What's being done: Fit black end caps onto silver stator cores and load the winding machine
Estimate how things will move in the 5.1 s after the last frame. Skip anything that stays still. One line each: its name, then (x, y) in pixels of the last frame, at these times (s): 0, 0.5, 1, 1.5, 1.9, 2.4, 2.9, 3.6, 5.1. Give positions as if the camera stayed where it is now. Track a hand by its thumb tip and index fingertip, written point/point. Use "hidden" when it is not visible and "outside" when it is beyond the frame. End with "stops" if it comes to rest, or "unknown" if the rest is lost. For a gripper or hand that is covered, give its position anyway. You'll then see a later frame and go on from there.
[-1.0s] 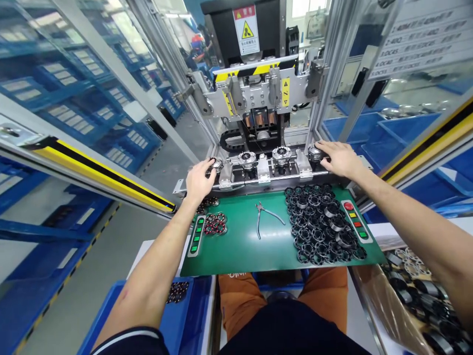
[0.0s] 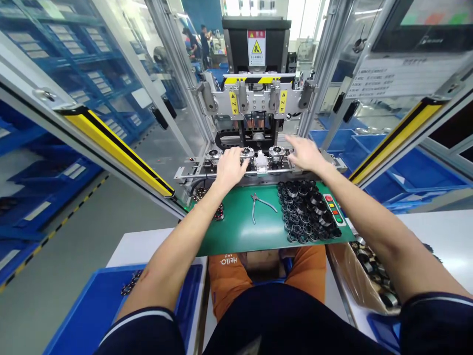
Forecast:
black plastic end cap: hidden hidden hidden hidden hidden hidden (456, 342) (456, 309) (453, 303)
black plastic end cap: hidden hidden hidden hidden hidden hidden hidden outside (464, 316)
left hand: (249, 163)/(247, 155) (250, 218)/(249, 214) (251, 229)/(246, 229) (244, 232)/(249, 230) (286, 256)/(292, 248) (394, 258)/(387, 249) (378, 252)/(377, 246) (450, 280)/(436, 277) (451, 279)/(425, 283)
right hand: (287, 157)/(285, 141) (331, 226)/(335, 218) (332, 229)/(334, 220) (438, 325)/(456, 326) (425, 330)/(439, 331) (419, 327)/(426, 323) (434, 325)/(442, 328) (435, 300)/(459, 308) (432, 296)/(458, 303)

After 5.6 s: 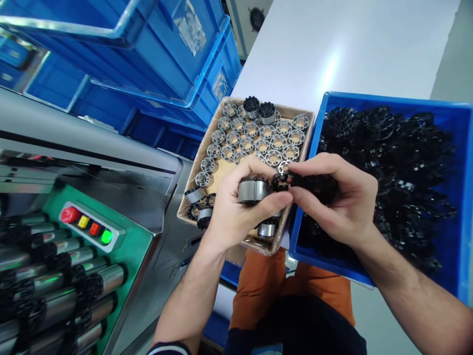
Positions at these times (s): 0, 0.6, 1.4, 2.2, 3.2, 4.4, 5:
silver stator core: (253, 191) (276, 180) (280, 184) (211, 160) (223, 172) stops
silver stator core: hidden hidden hidden hidden (265, 184) (263, 197) (256, 182)
black plastic end cap: (282, 182) (290, 179) (289, 183) (199, 161) hidden hidden hidden
black plastic end cap: (318, 186) (324, 181) (322, 184) (308, 172) (287, 188) hidden hidden
black plastic end cap: hidden hidden hidden hidden (318, 184) (315, 193) (285, 175)
left hand: (300, 192)/(276, 183) (270, 155)/(290, 161) (278, 159)/(294, 166) (241, 151)/(223, 152) (252, 156)/(278, 176) (306, 187)/(279, 186) (259, 167)/(271, 163)
right hand: (286, 187)/(284, 169) (291, 173)/(290, 168) (289, 176)/(295, 182) (292, 167)/(289, 160) (276, 184)/(283, 174) (279, 220)/(316, 187) (276, 199)/(289, 193)

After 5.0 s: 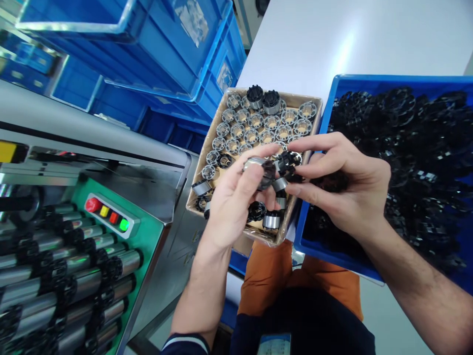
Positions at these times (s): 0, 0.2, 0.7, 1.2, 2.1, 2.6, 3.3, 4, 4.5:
silver stator core: (259, 173) (266, 174) (264, 178) (205, 162) hidden hidden hidden hidden hidden
silver stator core: hidden hidden hidden hidden hidden hidden (251, 180) (278, 185) hidden
silver stator core: hidden hidden hidden hidden hidden hidden (252, 206) (249, 189) (247, 178)
black plastic end cap: (288, 165) (279, 173) (278, 177) (194, 162) hidden hidden hidden hidden hidden
black plastic end cap: hidden hidden hidden hidden hidden (353, 166) (282, 179) (289, 186) hidden
black plastic end cap: hidden hidden hidden hidden hidden hidden hidden (322, 192) (290, 179)
left hand: (260, 156)/(274, 154) (255, 148)/(280, 162) (267, 159)/(283, 158) (217, 158)/(212, 151) (225, 155)/(214, 167) unknown
right hand: (279, 190)/(292, 183) (272, 196)/(281, 190) (270, 199)/(274, 169) (338, 129)/(333, 141) (348, 182)/(341, 177) (356, 172)/(345, 167) (279, 170)/(277, 166) (294, 176)/(282, 182) (282, 196)/(287, 169)

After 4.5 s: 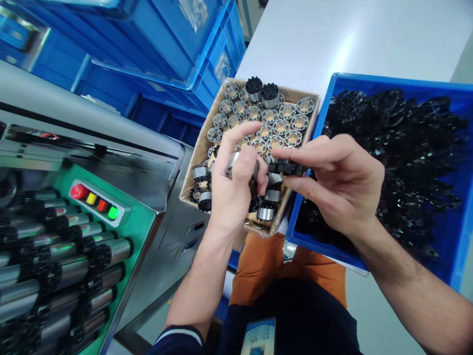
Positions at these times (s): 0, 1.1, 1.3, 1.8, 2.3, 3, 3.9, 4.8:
silver stator core: (242, 167) (263, 173) (214, 163) hidden hidden hidden hidden hidden
silver stator core: hidden hidden hidden hidden (214, 173) (263, 181) (262, 173) (244, 178)
black plastic end cap: (285, 168) (251, 175) (206, 166) hidden hidden hidden hidden hidden
black plastic end cap: hidden hidden hidden (330, 163) (330, 163) (278, 181) (279, 171) (254, 173)
black plastic end cap: hidden hidden hidden hidden hidden (302, 179) (294, 166) (302, 166)
left hand: (233, 129)/(256, 131) (278, 167)/(277, 156) (240, 163)/(228, 155) (199, 148)/(216, 140) (206, 145)/(225, 153) (247, 158)/(285, 158) (269, 159)/(283, 146) (222, 141)/(262, 162)
right hand: (277, 184)/(282, 157) (285, 180)/(287, 150) (319, 166)/(322, 149) (321, 174)/(319, 160) (324, 170)/(324, 163) (275, 202)/(275, 169) (279, 177)/(280, 156) (286, 166)/(289, 150)

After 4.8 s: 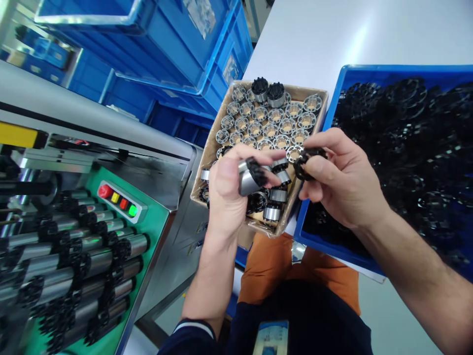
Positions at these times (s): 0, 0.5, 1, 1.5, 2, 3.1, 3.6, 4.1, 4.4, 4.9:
silver stator core: hidden (264, 164) (279, 170) (204, 152) hidden hidden hidden hidden hidden hidden
silver stator core: hidden hidden hidden hidden hidden (253, 155) (272, 173) (275, 178) hidden hidden
silver stator core: hidden hidden hidden hidden hidden (246, 188) (243, 181) (240, 174) (238, 170) (264, 165)
black plastic end cap: (307, 165) (294, 168) (293, 170) hidden hidden hidden hidden hidden hidden hidden
black plastic end cap: hidden hidden hidden hidden (333, 150) (316, 148) (284, 172) (285, 179) hidden hidden
black plastic end cap: hidden hidden hidden hidden hidden (338, 178) (314, 191) (316, 191) (313, 159) (296, 172)
left hand: (225, 141)/(267, 162) (260, 147)/(273, 143) (274, 156)/(293, 149) (226, 139)/(220, 142) (219, 139)/(220, 134) (244, 126)/(261, 145) (262, 148)/(289, 140) (271, 147)/(293, 145) (214, 123)/(253, 151) (254, 138)/(275, 152)
right hand: (290, 165)/(294, 148) (285, 166)/(289, 148) (290, 164)/(294, 160) (331, 148)/(338, 124) (327, 162)/(331, 139) (299, 180)/(317, 130) (280, 196)/(281, 158) (281, 195)/(281, 166) (299, 159)/(294, 145) (291, 197)/(313, 178)

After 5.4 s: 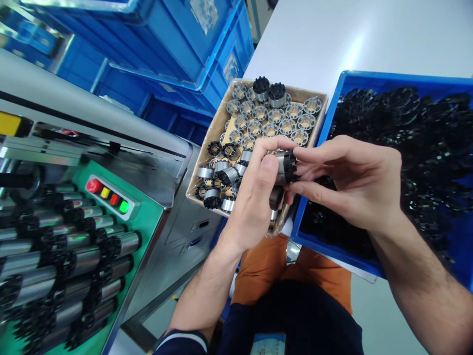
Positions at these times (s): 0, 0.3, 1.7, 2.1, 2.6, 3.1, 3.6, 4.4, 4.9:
silver stator core: (279, 167) (278, 169) (217, 150) (220, 149) (224, 149) stops
silver stator core: hidden hidden hidden hidden hidden (215, 210) (276, 202) (294, 191) hidden
black plastic end cap: (290, 166) (288, 169) (209, 151) (212, 149) (216, 147) stops
black plastic end cap: hidden hidden hidden hidden (379, 196) (380, 172) (345, 172) (309, 193) (314, 191)
left hand: (278, 145)/(294, 151) (274, 145)/(293, 156) (224, 159)/(224, 136) unknown
right hand: (286, 194)/(294, 156) (282, 197)/(294, 157) (371, 132)/(390, 89) (369, 223)/(407, 179) (361, 197)/(367, 186) (355, 174)/(354, 156) (327, 175)/(328, 163) (296, 223)/(306, 188) (303, 210)/(319, 170)

